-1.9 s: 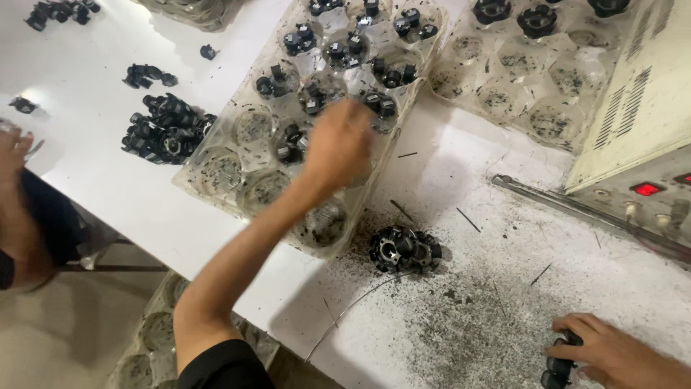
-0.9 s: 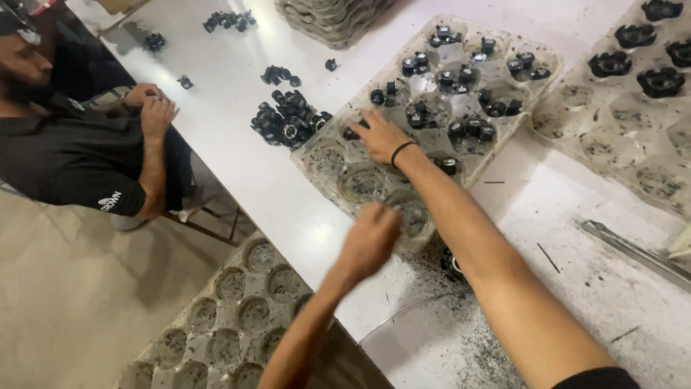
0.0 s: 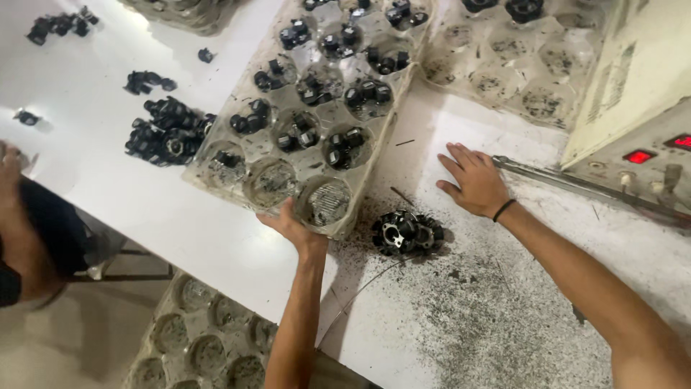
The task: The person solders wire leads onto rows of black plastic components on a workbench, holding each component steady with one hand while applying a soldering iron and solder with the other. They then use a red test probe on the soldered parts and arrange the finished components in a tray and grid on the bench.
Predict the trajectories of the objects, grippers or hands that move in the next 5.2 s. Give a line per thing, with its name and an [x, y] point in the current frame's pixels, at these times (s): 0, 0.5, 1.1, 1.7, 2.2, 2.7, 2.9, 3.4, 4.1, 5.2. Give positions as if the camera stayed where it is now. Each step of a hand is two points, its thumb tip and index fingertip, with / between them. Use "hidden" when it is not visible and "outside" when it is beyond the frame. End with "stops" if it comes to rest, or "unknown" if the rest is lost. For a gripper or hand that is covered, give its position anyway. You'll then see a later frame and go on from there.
clear plastic cell tray: [308, 108] [337, 25] [356, 11] stops
black stator core: hidden [220, 128] [220, 128] [262, 130] [400, 189] [466, 221] [476, 227] [591, 267] [645, 246] [645, 246]
black stator core: [395, 233] [395, 233] [395, 233] [395, 233] [416, 237] [568, 306] [582, 297] [587, 354] [625, 293] [635, 294]
black stator core: hidden hidden hidden hidden hidden hidden hidden [454, 222] [454, 222] [607, 338]
black stator core: [175, 146] [175, 146] [175, 146] [232, 164] [363, 216] [408, 219] stops
black stator core: hidden hidden hidden [225, 120] [371, 168] [472, 182] stops
black stator core: hidden hidden hidden [189, 138] [329, 166] [426, 165] stops
left hand: [290, 200]/[259, 200] [328, 87]/[288, 121] [187, 83]/[157, 85] [257, 128]/[227, 117] [382, 187]/[359, 164] [463, 230]/[441, 205] [475, 235]/[457, 216] [541, 286]/[556, 265] [549, 247]/[548, 212] [531, 268]/[529, 237]
right hand: [440, 184]/[443, 157] [432, 188]/[434, 159] [449, 188]/[449, 159] [440, 184]/[442, 155] [406, 260]/[411, 229] [533, 323]/[550, 306] [529, 299]/[558, 291] [540, 364]/[557, 345] [560, 314]/[594, 293] [561, 350]/[589, 333]

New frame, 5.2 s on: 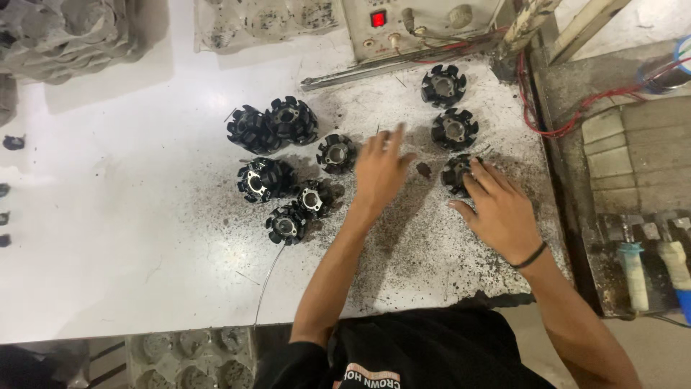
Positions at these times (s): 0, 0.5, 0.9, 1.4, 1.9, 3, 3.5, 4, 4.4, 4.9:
black stator core: [336, 155] [451, 237] [475, 238] [471, 221] stops
black stator core: [312, 198] [312, 198] [312, 198] [317, 196] [464, 285] [484, 268] stops
black stator core: [285, 225] [285, 225] [285, 225] [285, 225] [285, 225] [381, 172] [391, 132] [401, 97] [401, 92] [398, 91]
black stator core: [258, 180] [258, 180] [258, 180] [258, 180] [258, 180] [262, 176] [405, 202] [407, 156] [409, 136] [409, 135]
black stator core: [289, 117] [289, 117] [289, 117] [289, 117] [289, 117] [289, 117] [289, 117] [289, 117] [289, 117] [314, 129]
left hand: [409, 154]/[393, 129] [418, 243]/[438, 236] [454, 199]/[464, 179] [338, 197]/[318, 198] [426, 290]/[455, 282] [291, 180]/[262, 178] [396, 208]/[406, 189] [410, 119]/[406, 98] [399, 118]/[393, 83] [341, 143]/[327, 133]
right hand: [457, 203]/[470, 176] [465, 204]/[465, 183] [465, 263]/[476, 242] [459, 248]/[478, 228] [473, 266]/[477, 247] [394, 196]/[399, 174] [419, 183]/[410, 163] [413, 183]/[419, 161] [409, 168]/[420, 141] [411, 158]/[421, 134]

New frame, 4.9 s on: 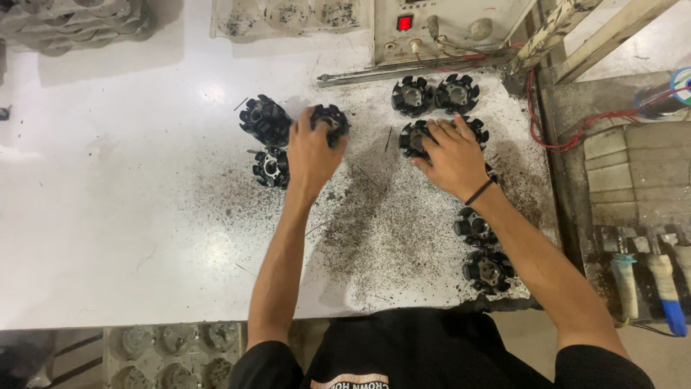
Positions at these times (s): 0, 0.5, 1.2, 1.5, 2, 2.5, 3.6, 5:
black stator core: [327, 124] [424, 193] [424, 178] stops
black stator core: hidden [331, 132] [348, 150] [419, 235] [430, 226] stops
black stator core: hidden hidden [328, 137] [328, 137] [368, 207] [431, 279] [439, 269] [442, 270]
black stator core: [272, 168] [272, 168] [272, 168] [272, 168] [272, 168] [272, 168] [283, 171] [376, 106]
left hand: [348, 143]/[334, 131] [415, 168]/[414, 147] [369, 173]/[354, 165] [403, 219]/[396, 201] [375, 237]/[371, 216] [417, 242]/[414, 224] [304, 187]/[290, 177] [383, 129]/[378, 108]
right hand: [414, 163]/[426, 141] [421, 219]/[430, 196] [418, 203]/[428, 184] [427, 222]/[426, 200] [418, 250]/[434, 228] [423, 310]/[432, 283] [431, 295]/[428, 293] [374, 179]/[387, 164]

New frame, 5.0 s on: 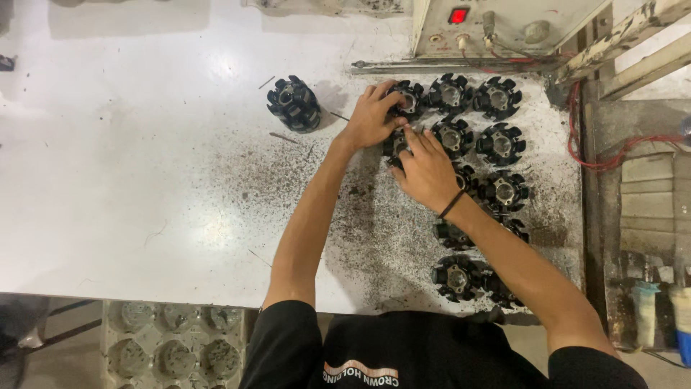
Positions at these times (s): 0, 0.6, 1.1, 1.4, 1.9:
black stator core: [289, 99] [298, 102] [338, 141] [399, 200] [403, 187]
black stator core: hidden hidden hidden [325, 141] [350, 185]
left hand: [408, 124]/[406, 102] [323, 97]/[299, 79] [350, 170]/[341, 155] [390, 209]/[388, 191] [364, 207]/[348, 194]
right hand: [392, 175]/[407, 161] [400, 174]/[410, 150] [399, 165]/[409, 148] [403, 187]/[404, 167] [401, 213]/[410, 191]

